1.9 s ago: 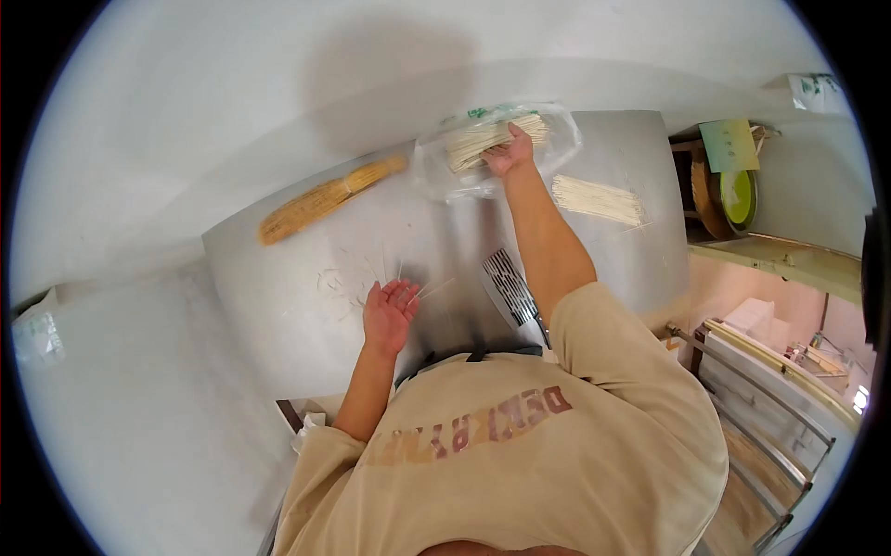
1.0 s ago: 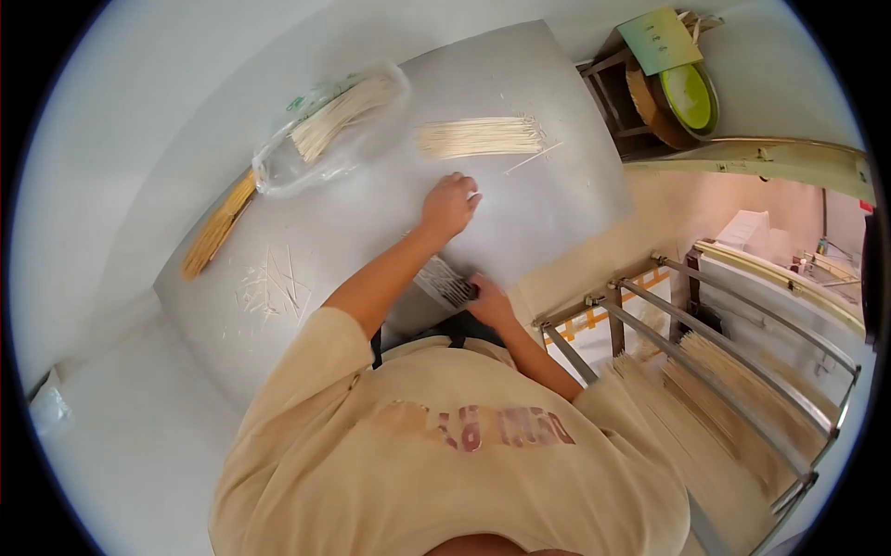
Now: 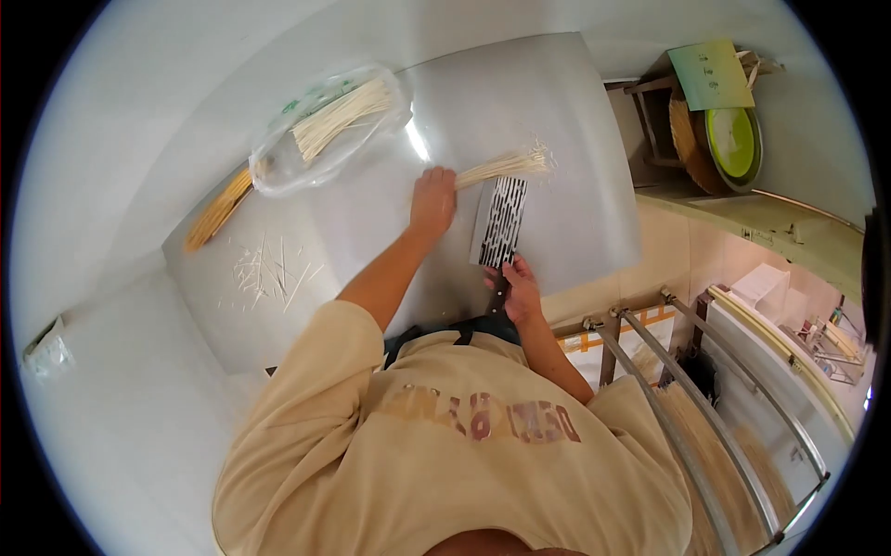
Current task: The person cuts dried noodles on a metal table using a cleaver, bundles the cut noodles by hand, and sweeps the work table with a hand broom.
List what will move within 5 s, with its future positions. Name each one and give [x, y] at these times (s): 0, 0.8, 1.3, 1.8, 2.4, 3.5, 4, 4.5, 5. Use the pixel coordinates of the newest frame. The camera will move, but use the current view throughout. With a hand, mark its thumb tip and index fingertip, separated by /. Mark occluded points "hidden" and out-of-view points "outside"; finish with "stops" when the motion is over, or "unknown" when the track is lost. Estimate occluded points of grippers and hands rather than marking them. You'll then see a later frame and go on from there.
cleaver with striped blade and black handle: [500, 236] [482, 269] [400, 364] stops
bundle of dried noodles: [486, 171] [399, 217] [334, 275] [336, 285] [338, 291] [304, 318] [301, 326] [294, 325] [271, 313]
left hand: [450, 190]/[452, 181] [386, 244]/[383, 240] [339, 289]/[352, 285] [338, 293]/[348, 282] [334, 311]/[348, 312] [295, 365]/[319, 351] [289, 372]/[314, 359] [284, 368]/[306, 358] [262, 355]/[282, 341]
right hand: [506, 263]/[504, 257] [518, 277]/[515, 269] [442, 234]/[441, 225] [365, 240]/[372, 240] [311, 295]/[313, 285] [292, 289]/[305, 260] [293, 307]/[296, 288] [403, 237]/[387, 234] [360, 216]/[355, 222]

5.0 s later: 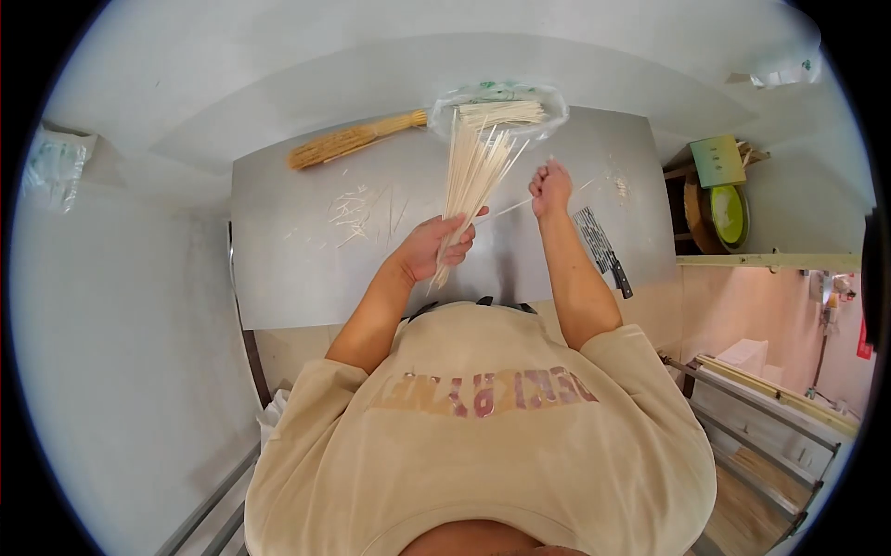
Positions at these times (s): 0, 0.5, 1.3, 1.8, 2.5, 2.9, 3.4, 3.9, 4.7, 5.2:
bundle of dried noodles: [469, 193] [468, 197] [478, 192] [496, 223] [555, 207] [538, 197] [447, 201] [441, 191] [518, 229] [539, 215]
left hand: [465, 215]/[486, 213] [472, 213]/[486, 213] [482, 209]/[493, 213] [492, 231]/[510, 245] [434, 244]/[430, 232] [504, 239]/[496, 217] [449, 236]/[456, 237] [443, 233]/[443, 231] [502, 256]/[506, 256] [534, 239]/[543, 249]
right hand: [552, 160]/[546, 164] [486, 190]/[479, 187] [503, 192]/[492, 189] [512, 184]/[491, 191] [559, 185]/[549, 198] [537, 178]/[527, 189] [497, 261]/[508, 260] [472, 216]/[472, 219] [575, 210]/[526, 192] [606, 203]/[568, 181]

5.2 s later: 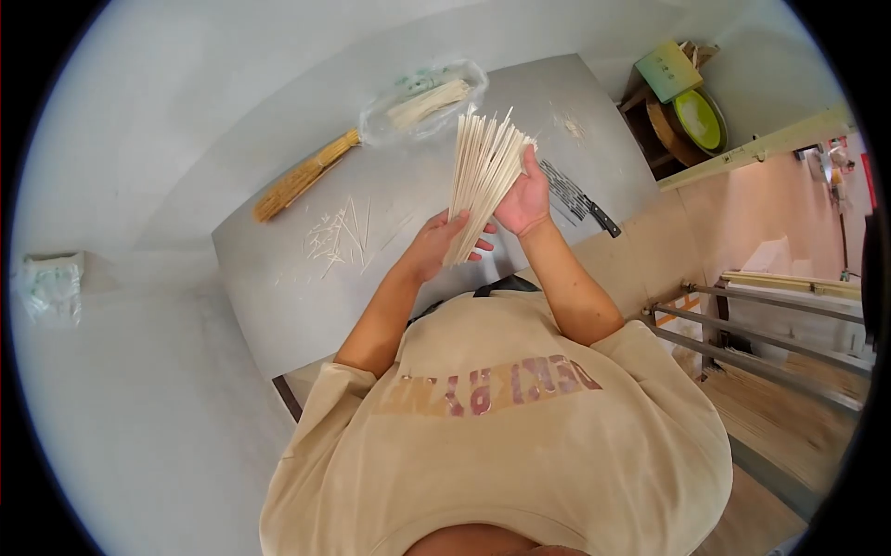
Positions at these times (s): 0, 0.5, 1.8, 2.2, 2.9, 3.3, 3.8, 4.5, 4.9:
straw hand broom: [303, 175] [303, 175] [303, 175] [303, 175] [303, 175] [303, 175] [303, 175] [308, 174] [276, 196]
bundle of dried noodles: [480, 185] [483, 189] [427, 88] [392, 126] [427, 106] stops
left hand: [468, 209]/[485, 216] [459, 202]/[477, 223] [373, 188]/[384, 187] [369, 130]/[360, 138] [365, 116]/[365, 118] [375, 189]/[363, 187] [367, 294]/[347, 288] [304, 180]/[297, 162] [267, 204]/[262, 185]
right hand: [532, 147]/[485, 141] [485, 140]/[468, 153] [417, 84]/[419, 87] [389, 102]/[376, 103] [447, 83]/[447, 81] [556, 143]/[555, 147] [547, 118]/[564, 114] [488, 236]/[497, 224] [495, 249]/[496, 244]

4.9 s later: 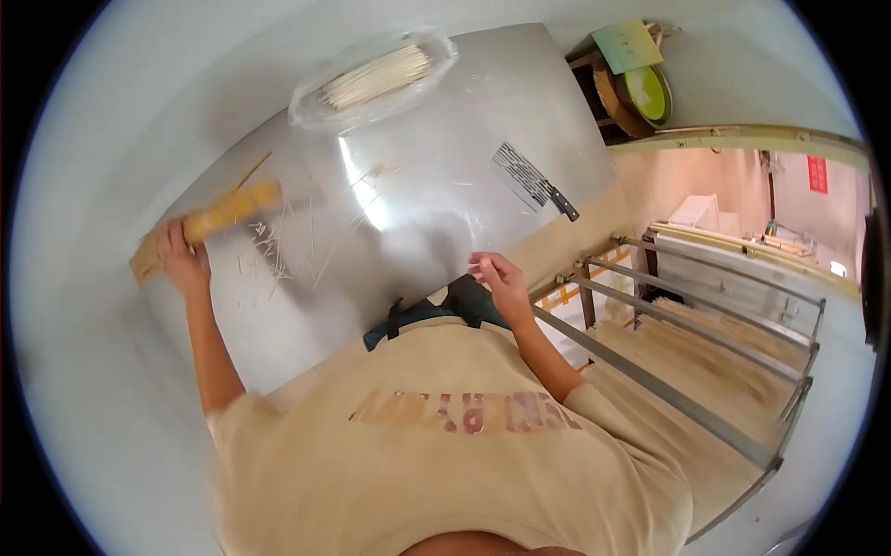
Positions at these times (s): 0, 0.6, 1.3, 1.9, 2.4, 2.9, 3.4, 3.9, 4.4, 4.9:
cleaver with striped blade and black handle: [532, 181] [532, 181] [516, 200] [471, 338] [417, 440] [399, 485] [341, 486] [289, 473] [287, 489] [272, 451]
straw hand broom: [205, 224] [548, 143] [521, 121] [586, 151] [385, 218] [232, 309] [184, 332] [355, 264] [212, 356] [335, 266]
left hand: [196, 238]/[185, 217] [541, 232]/[557, 200] [527, 253]/[514, 240] [502, 367]/[500, 377] [457, 444]/[460, 447] [432, 476]/[442, 480] [375, 486]/[385, 489] [323, 483]/[330, 486] [316, 495]/[320, 496] [305, 469]/[307, 475]
right hand: [482, 265]/[480, 256] [593, 219]/[594, 187] [562, 170]/[558, 149] [592, 194]/[589, 187] [411, 284]/[415, 255] [258, 366]/[259, 338] [198, 380]/[202, 366] [368, 332]/[380, 309] [237, 417]/[237, 400] [352, 356]/[365, 335]

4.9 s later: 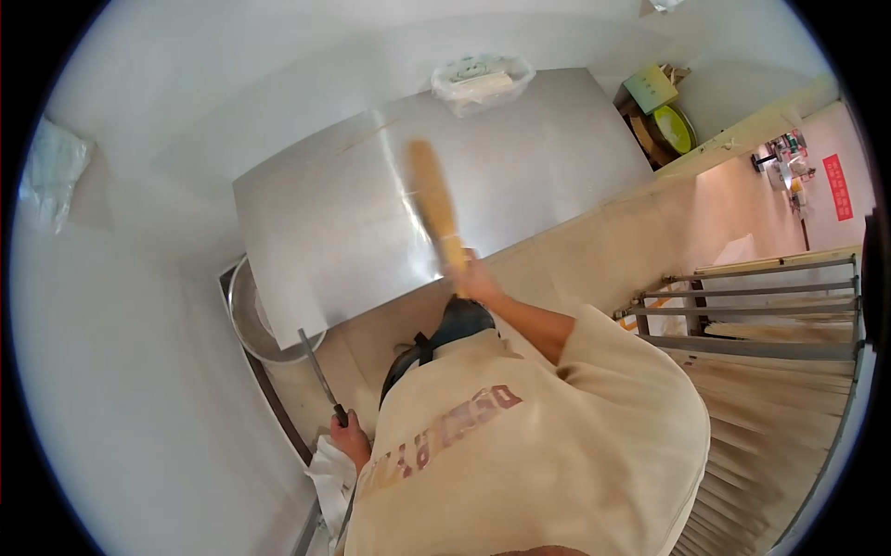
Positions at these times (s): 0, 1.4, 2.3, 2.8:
cleaver with striped blade and black handle: [322, 375] [462, 148] [564, 95] [564, 95]
straw hand broom: [437, 211] [344, 126] stops
single dried noodle strand: hidden [561, 161] [574, 252] [489, 243]
left hand: [353, 412]/[352, 424] [444, 170]/[431, 175] [570, 145]/[571, 135] [481, 220]/[484, 228]
right hand: [450, 268]/[462, 257] [553, 163]/[560, 169] [572, 261]/[568, 265] [499, 245]/[495, 248]

